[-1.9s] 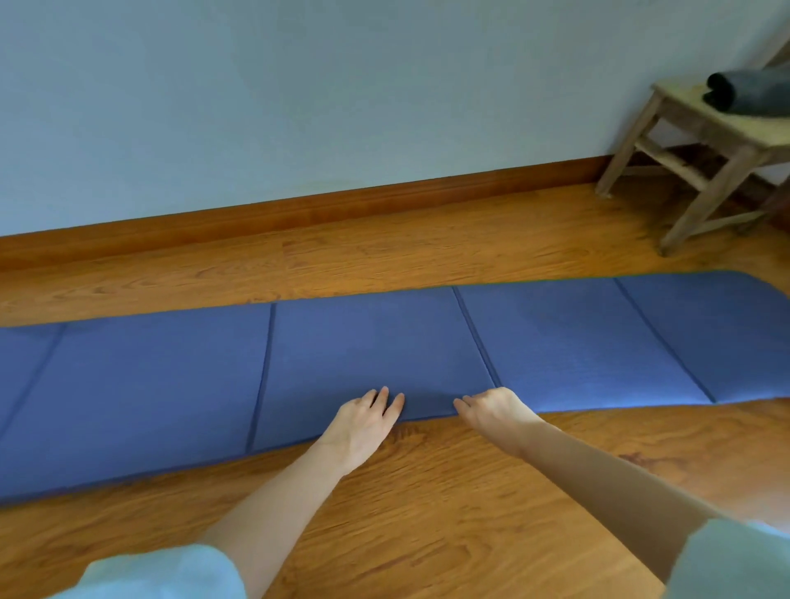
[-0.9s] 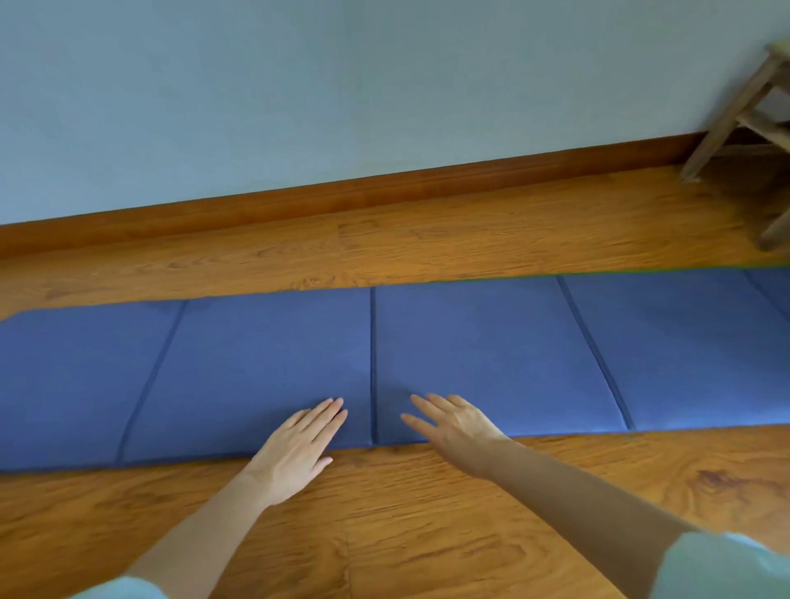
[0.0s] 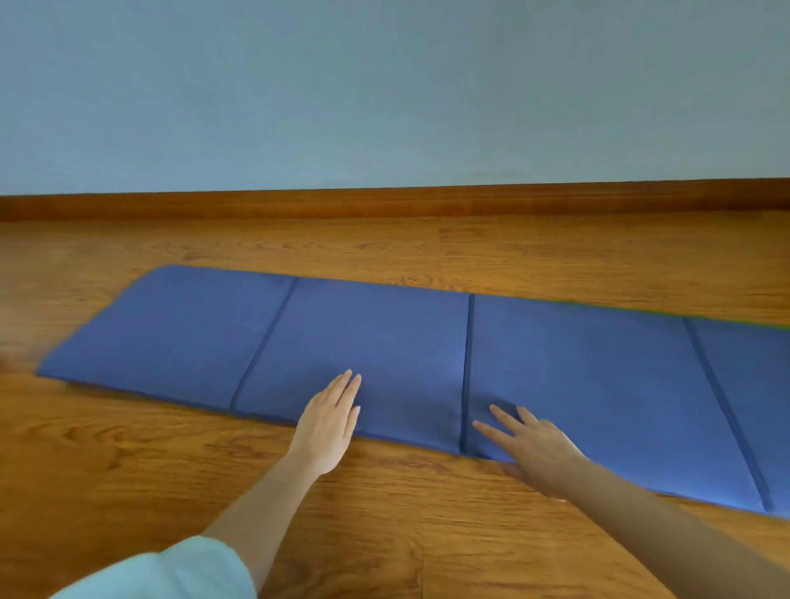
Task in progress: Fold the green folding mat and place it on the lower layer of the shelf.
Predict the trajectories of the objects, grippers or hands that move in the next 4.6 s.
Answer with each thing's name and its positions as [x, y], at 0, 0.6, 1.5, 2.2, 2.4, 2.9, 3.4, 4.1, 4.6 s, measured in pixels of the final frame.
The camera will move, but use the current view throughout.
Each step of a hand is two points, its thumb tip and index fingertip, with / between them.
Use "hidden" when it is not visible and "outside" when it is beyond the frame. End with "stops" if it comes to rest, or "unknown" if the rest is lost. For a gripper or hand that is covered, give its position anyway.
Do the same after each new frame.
blue and green folding mat: [494, 373] [412, 361] [402, 357] [442, 365] [470, 365] [478, 365] [483, 367] [504, 373] [507, 377]
left hand: [358, 401]/[357, 367] [225, 382]/[176, 403] [190, 373]/[160, 360] [256, 380]/[251, 361] [283, 400]/[287, 384] [267, 379]/[261, 363] [313, 371]/[286, 339] [408, 415]/[398, 361] [386, 404]/[383, 369]
right hand: [496, 473]/[472, 415] [365, 411]/[364, 363] [374, 438]/[377, 398] [444, 338]/[451, 313] [475, 316]/[472, 309] [441, 364]/[454, 355] [457, 409]/[467, 398] [444, 400]/[463, 392] [439, 406]/[449, 374]

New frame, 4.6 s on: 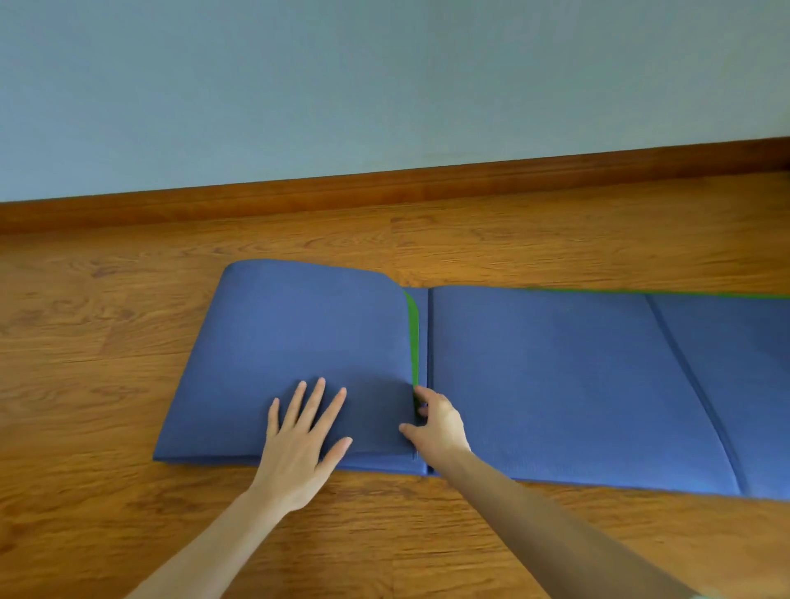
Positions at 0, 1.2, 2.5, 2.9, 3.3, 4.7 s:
blue and green folding mat: [475, 380] [458, 378] [462, 383] [468, 382] [520, 380] [728, 363]
left hand: [343, 427]/[337, 386] [282, 382]/[239, 337] [204, 421]/[150, 403] [191, 407]/[165, 400] [236, 316]/[186, 294] [553, 483]/[653, 412]
right hand: [403, 421]/[412, 382] [405, 450]/[417, 447] [393, 453]/[394, 399] [395, 452]/[400, 402] [402, 447]/[407, 403] [677, 436]/[673, 397]

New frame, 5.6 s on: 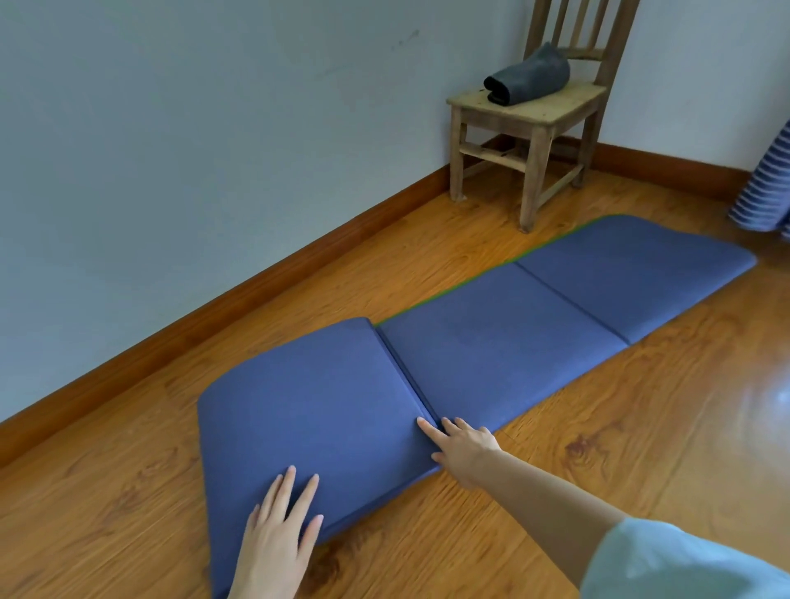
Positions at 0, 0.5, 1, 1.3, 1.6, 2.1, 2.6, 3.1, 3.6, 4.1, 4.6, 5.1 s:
blue and green folding mat: [432, 364] [432, 372] [433, 378] [432, 380] [431, 380] [433, 379] [435, 374] [416, 337] [381, 314] [410, 362] [392, 405] [388, 407]
left hand: [317, 503]/[311, 494] [341, 571]/[324, 478] [393, 488]/[374, 429] [395, 514]/[370, 441] [413, 486]/[380, 421] [441, 466]/[401, 404] [444, 455]/[401, 399] [412, 400]/[365, 340] [376, 328]/[284, 286] [329, 415]/[237, 384] [204, 510]/[228, 499] [247, 479]/[239, 485]
right hand: [441, 454]/[419, 412] [432, 445]/[420, 407] [462, 432]/[475, 411] [418, 470]/[390, 428] [441, 466]/[410, 403] [448, 458]/[437, 395] [464, 436]/[444, 397] [427, 365]/[417, 346] [383, 296]/[360, 266] [306, 367]/[292, 356] [258, 516]/[260, 494] [286, 496]/[267, 469]

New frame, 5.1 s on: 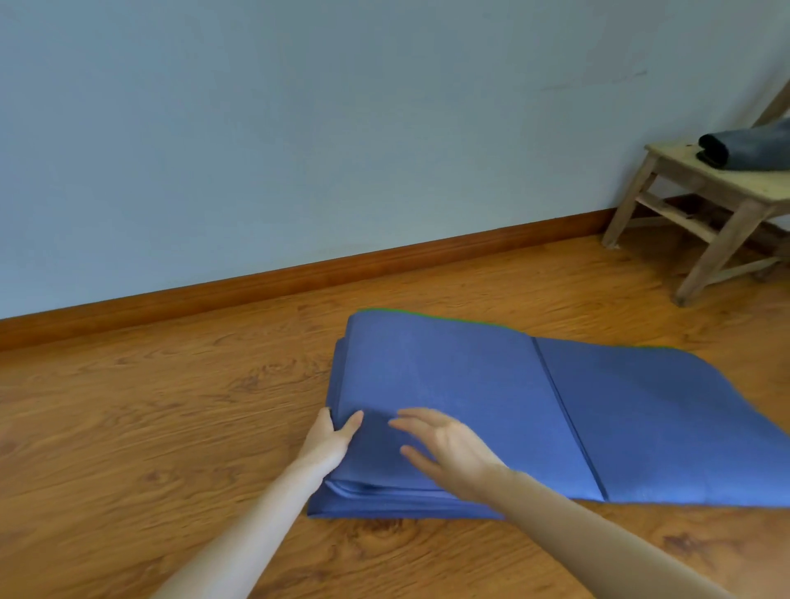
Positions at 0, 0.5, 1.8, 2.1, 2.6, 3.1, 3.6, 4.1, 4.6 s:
blue and green folding mat: [506, 408] [502, 408] [496, 415] [502, 418] [506, 418] [499, 416] [461, 405] [439, 410] [428, 407]
left hand: [361, 410]/[347, 412] [346, 427]/[359, 383] [395, 418]/[373, 388] [408, 466]/[383, 398] [408, 480]/[381, 403] [408, 479]/[381, 405] [362, 414]/[359, 391] [354, 420]/[346, 422] [329, 441]/[309, 432]
right hand: [401, 438]/[389, 409] [476, 477]/[468, 419] [470, 475]/[467, 432] [607, 474]/[630, 445] [641, 471]/[663, 489] [656, 441]/[676, 429] [564, 440]/[559, 389] [516, 503]/[480, 462] [506, 460]/[517, 415]

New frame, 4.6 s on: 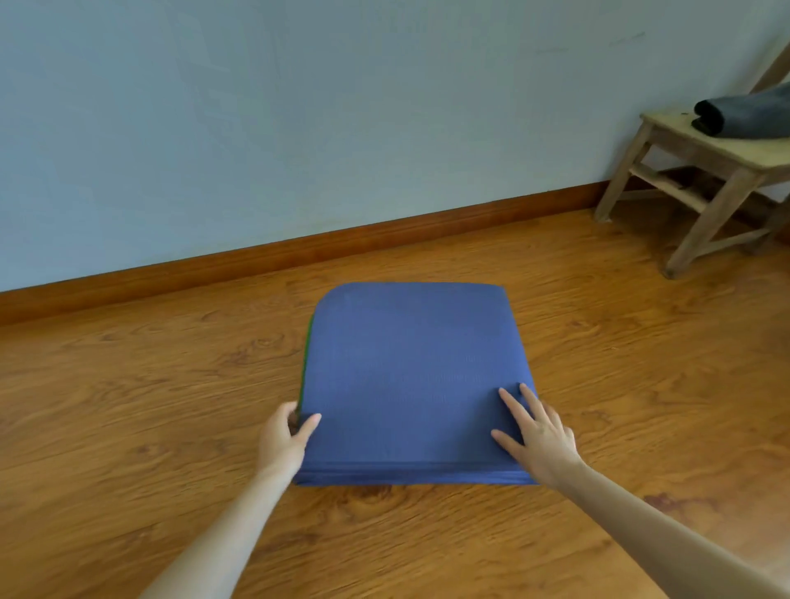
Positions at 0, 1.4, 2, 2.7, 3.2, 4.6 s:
blue and green folding mat: [416, 377] [418, 373] [412, 340] [414, 376] [415, 382] [407, 341]
left hand: [318, 411]/[298, 403] [358, 498]/[387, 403] [354, 405]/[362, 360] [395, 351]/[386, 271] [403, 361]/[383, 264] [348, 385]/[352, 283]
right hand: [492, 425]/[504, 383] [472, 480]/[448, 432] [450, 404]/[428, 334] [446, 351]/[432, 260] [435, 370]/[431, 256] [443, 343]/[429, 259]

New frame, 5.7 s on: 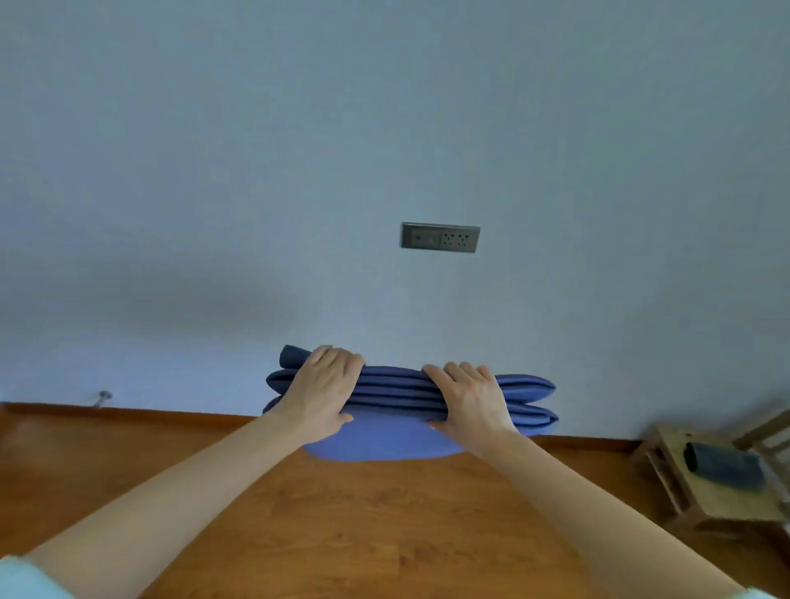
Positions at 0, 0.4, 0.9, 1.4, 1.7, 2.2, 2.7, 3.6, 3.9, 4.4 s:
blue and green folding mat: [395, 408] [190, 380] outside outside outside outside outside outside outside outside
left hand: [341, 445]/[349, 383] [126, 409]/[103, 331] outside outside outside outside outside unknown
right hand: [430, 445]/[431, 383] [255, 387]/[245, 309] [27, 400]/outside outside outside outside outside outside outside outside

